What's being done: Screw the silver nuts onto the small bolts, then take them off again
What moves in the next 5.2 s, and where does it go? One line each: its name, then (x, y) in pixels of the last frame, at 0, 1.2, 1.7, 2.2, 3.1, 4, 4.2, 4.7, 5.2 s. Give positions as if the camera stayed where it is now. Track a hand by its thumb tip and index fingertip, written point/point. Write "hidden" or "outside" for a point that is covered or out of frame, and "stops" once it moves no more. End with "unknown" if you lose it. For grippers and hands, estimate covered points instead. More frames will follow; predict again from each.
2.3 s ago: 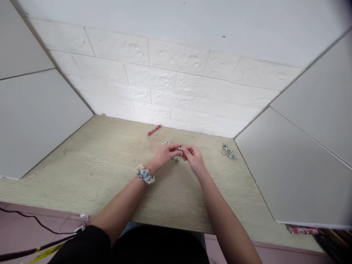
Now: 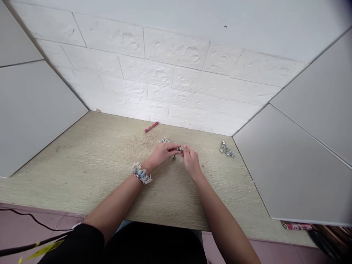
right hand: (185, 146)/(182, 156) (186, 145)/(183, 156) (184, 149)/(186, 146) (182, 146)/(180, 156) (181, 150)/(183, 144) (186, 144)/(182, 155) stops

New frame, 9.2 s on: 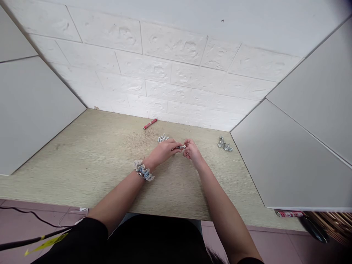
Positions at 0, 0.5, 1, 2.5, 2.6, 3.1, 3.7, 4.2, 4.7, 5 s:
small silver bolt: (181, 147) (181, 147) (180, 146) (166, 129) (167, 130) (177, 144) (177, 146) (177, 144) (168, 135) hidden
silver flange nut: (184, 147) (184, 147) (183, 147) (177, 154) stops
left hand: (181, 151)/(183, 148) (181, 151)/(183, 147) (180, 149)/(181, 146) (163, 130)/(166, 131) (164, 130)/(166, 131) (177, 143)/(179, 146) (179, 145)/(177, 150) (177, 142)/(178, 146) (167, 133)/(171, 133) (168, 133)/(172, 134)
right hand: (184, 145)/(184, 144) (183, 145)/(183, 147) (184, 139)/(184, 151) (177, 157)/(177, 158) (176, 156)/(179, 157) (181, 144)/(179, 144) (175, 150)/(175, 145) (181, 143)/(182, 140) (176, 146)/(176, 139) (175, 148)/(173, 142)

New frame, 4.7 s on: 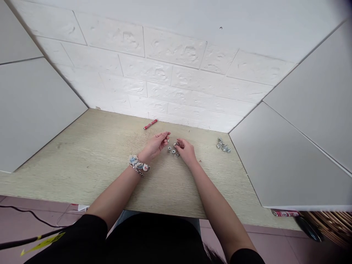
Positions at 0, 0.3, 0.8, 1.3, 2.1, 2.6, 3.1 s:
small silver nut: (177, 142) hidden hidden hidden hidden (157, 167) hidden
left hand: (167, 133)/(171, 134) (168, 133)/(171, 134) (169, 134)/(172, 135) (168, 134)/(171, 135) (169, 135)/(172, 136) (171, 135)/(173, 137) (177, 142)/(179, 144)

